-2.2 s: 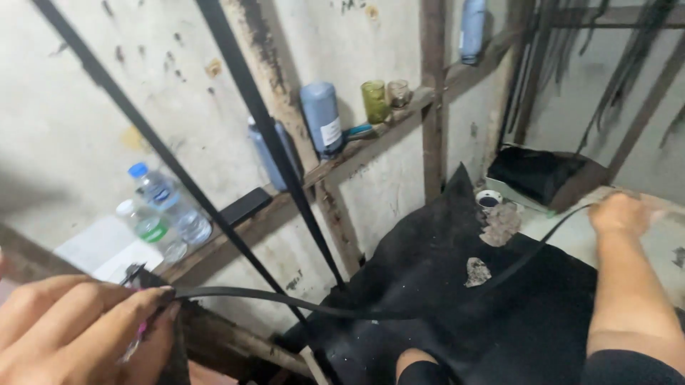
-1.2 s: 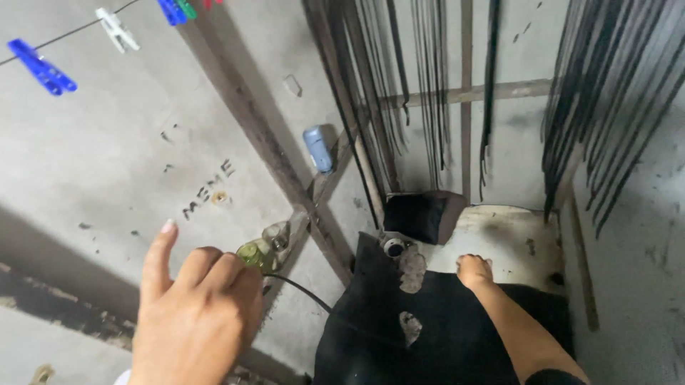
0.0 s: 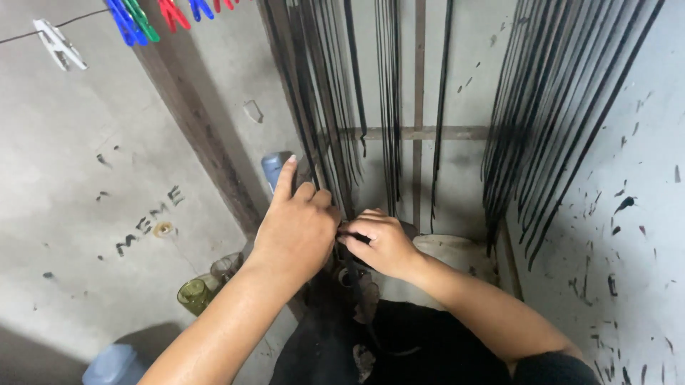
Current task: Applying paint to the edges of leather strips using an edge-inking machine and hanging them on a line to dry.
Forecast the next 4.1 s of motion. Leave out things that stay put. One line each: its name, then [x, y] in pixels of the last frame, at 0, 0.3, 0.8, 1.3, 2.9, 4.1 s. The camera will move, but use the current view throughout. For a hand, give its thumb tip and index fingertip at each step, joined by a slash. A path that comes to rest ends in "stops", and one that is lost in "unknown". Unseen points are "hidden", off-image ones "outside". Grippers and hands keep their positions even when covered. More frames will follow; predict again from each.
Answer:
black leather strip: [369, 326] [369, 236] [402, 191] [489, 147] [610, 54] [587, 53]
left hand: [330, 231]/[327, 215] [317, 193]/[317, 170] [344, 129]/[349, 114] [451, 72]/[458, 50] outside outside
right hand: [341, 235]/[341, 236] [364, 191]/[361, 186] [427, 130]/[428, 126] [524, 75]/[526, 74] outside outside

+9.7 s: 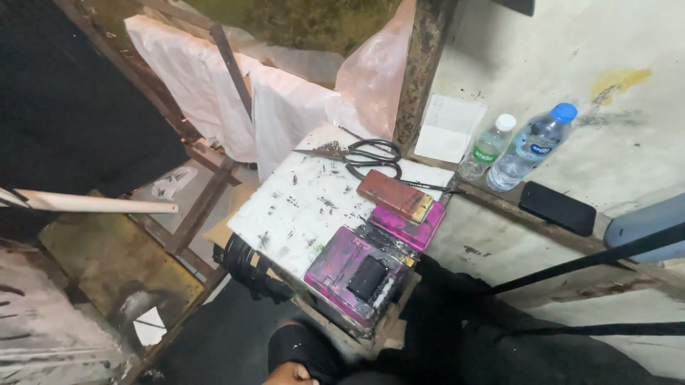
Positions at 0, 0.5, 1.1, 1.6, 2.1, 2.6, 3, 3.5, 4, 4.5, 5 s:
black leather strip: hidden hidden [276, 239] [277, 238] [266, 247] [269, 304] [299, 302] [298, 310] [306, 309] [311, 304] [301, 287]
left hand: [307, 365]/[304, 366] [282, 326]/[279, 318] [268, 260]/[263, 254] [265, 263]/[262, 260] [258, 260]/[258, 259] [255, 282]/[263, 268] [256, 268]/[256, 261] [233, 272]/[238, 253] [229, 267]/[229, 253] [211, 252]/[218, 246] [179, 222]/[185, 235]

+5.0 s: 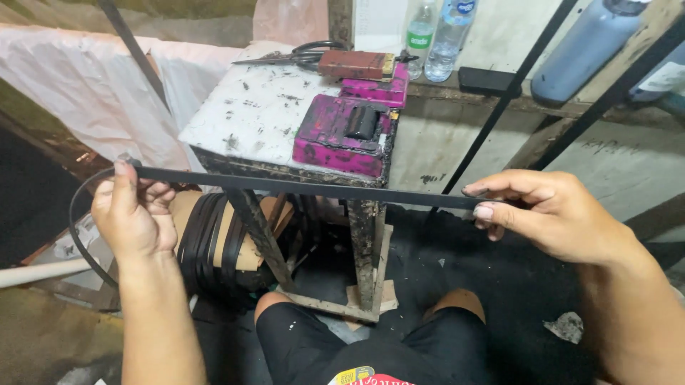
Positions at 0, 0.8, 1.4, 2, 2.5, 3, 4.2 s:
black leather strip: [294, 187] [279, 179] [225, 100] [204, 104] [205, 103] [205, 105] [219, 104]
left hand: [118, 163]/[131, 184] [146, 173]/[157, 193] [153, 91]/[157, 107] [327, 102]/[329, 91] [323, 105]/[326, 95] [322, 107]/[327, 99] [348, 113]/[348, 105]
right hand: [485, 215]/[469, 194] [491, 115]/[435, 148] [349, 74]/[355, 69] [358, 98]/[347, 92] [356, 105]/[346, 102] [355, 108]/[348, 105] [422, 116]/[420, 115]

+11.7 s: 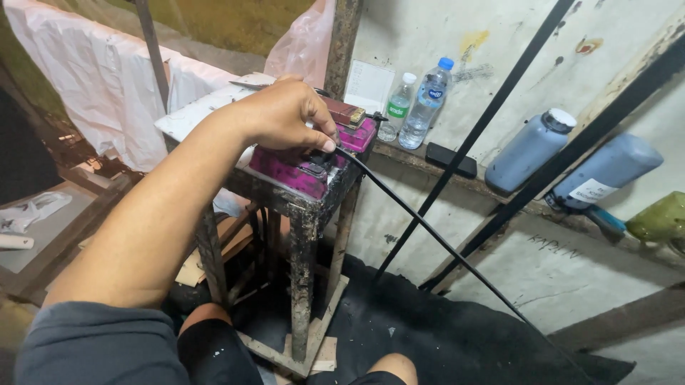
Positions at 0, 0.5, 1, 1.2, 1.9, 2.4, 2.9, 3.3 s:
black leather strip: [455, 255] [491, 338] outside [514, 375] outside outside hidden hidden
left hand: [331, 151]/[331, 144] [350, 146]/[351, 138] [430, 137]/[424, 129] [483, 127]/[486, 124] unknown

